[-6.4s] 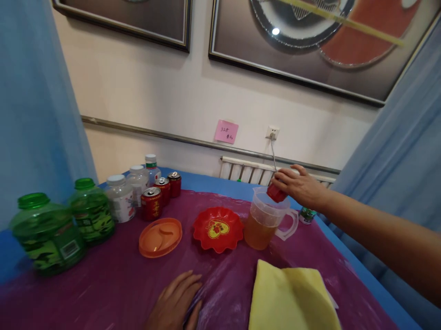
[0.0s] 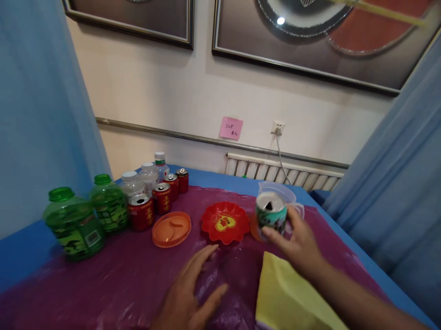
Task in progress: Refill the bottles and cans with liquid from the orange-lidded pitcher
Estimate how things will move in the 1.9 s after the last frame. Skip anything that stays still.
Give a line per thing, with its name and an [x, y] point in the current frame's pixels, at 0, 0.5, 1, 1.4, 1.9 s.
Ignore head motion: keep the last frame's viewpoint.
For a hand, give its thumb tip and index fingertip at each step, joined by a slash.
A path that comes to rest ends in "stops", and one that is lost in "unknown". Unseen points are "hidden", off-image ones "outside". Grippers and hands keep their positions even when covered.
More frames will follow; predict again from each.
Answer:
green drink can: [271, 214] [188, 264] [124, 241] [127, 238] [127, 238]
left hand: [218, 285]/[214, 249] [197, 272]/[186, 240] [137, 236]/[118, 224] [164, 255]/[167, 241] [172, 245]/[174, 251]
right hand: [266, 226]/[271, 205] [224, 303]/[228, 261] [250, 293]/[245, 278] [245, 300]/[239, 285] [246, 309]/[239, 292]

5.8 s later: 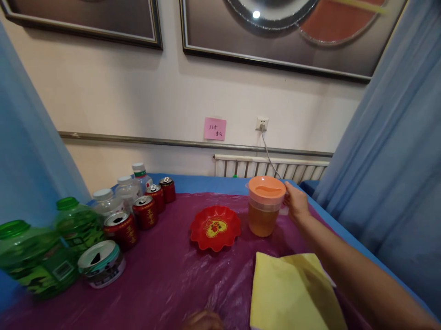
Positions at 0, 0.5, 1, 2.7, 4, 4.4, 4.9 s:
right hand: [284, 182]/[288, 195] [293, 186]/[289, 194] [287, 201]/[261, 212] unknown

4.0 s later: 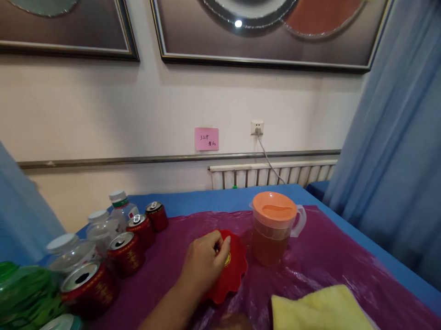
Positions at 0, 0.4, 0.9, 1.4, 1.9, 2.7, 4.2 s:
green drink can: [62, 324] [62, 324] [62, 324] [62, 324] outside [230, 286] [204, 255]
left hand: [229, 238]/[220, 255] [231, 247]/[228, 264] [238, 240]/[235, 256] outside/[145, 321] outside [236, 321]/[226, 260] [212, 264]/[198, 241]

